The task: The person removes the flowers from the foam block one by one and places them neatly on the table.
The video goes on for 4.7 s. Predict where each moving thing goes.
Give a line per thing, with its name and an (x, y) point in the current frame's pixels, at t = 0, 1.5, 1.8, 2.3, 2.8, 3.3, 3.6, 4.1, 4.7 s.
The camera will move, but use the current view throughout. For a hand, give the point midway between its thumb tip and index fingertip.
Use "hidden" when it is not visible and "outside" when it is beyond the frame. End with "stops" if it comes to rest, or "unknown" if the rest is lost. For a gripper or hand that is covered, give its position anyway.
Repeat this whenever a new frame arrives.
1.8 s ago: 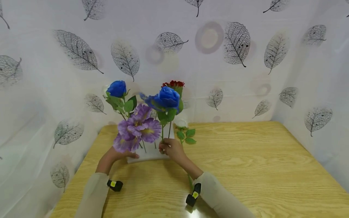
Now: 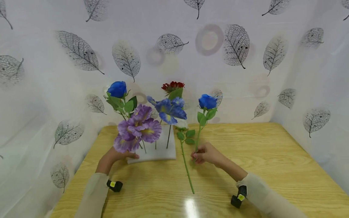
blue rose with leafy stem: (203, 118) (195, 136) (195, 136) (195, 137) (195, 137) (195, 137) (199, 138) stops
right hand: (193, 157) (201, 162) (201, 161) (200, 161) (200, 163) (200, 162) (200, 161) (201, 160) (185, 149)

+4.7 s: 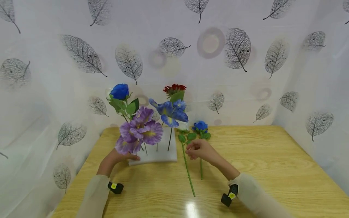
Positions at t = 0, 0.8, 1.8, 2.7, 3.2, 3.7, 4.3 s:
blue iris with thin stem: (169, 117) (169, 117) (169, 118) (170, 125) (171, 126) (171, 127) (173, 129)
right hand: (186, 152) (163, 138) (157, 142) stops

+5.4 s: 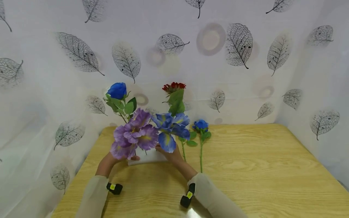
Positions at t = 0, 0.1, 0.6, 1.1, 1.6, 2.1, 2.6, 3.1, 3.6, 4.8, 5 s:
blue iris with thin stem: (170, 133) (169, 133) (176, 130) (177, 124) (177, 119) (184, 113) (195, 102) (212, 99) (217, 106) (220, 120) (220, 122)
right hand: (156, 146) (156, 146) (156, 147) (157, 146) (158, 143) (160, 137) (173, 137) (195, 141) (208, 149) (219, 161) (219, 161)

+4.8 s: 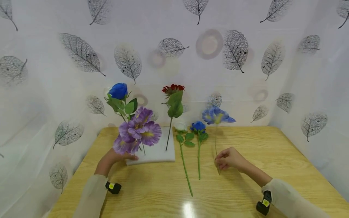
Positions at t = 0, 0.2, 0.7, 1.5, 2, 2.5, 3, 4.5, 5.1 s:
blue iris with thin stem: (217, 122) (217, 123) (216, 126) (210, 130) stops

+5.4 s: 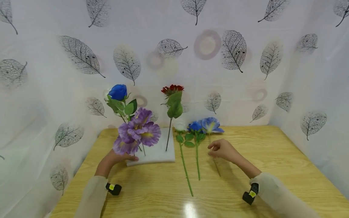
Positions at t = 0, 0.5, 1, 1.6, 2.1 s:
right hand: (208, 151) (181, 145) (156, 144) (144, 140) (144, 141)

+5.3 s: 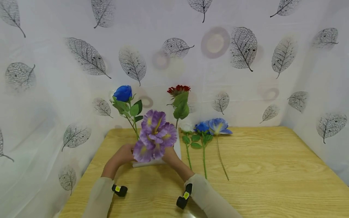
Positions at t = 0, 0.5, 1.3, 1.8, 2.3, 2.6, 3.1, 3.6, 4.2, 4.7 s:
purple iris with thin stem: hidden (160, 136) (157, 122) (154, 116) (151, 111) (151, 109) (167, 98) (195, 94) (219, 98) (234, 106)

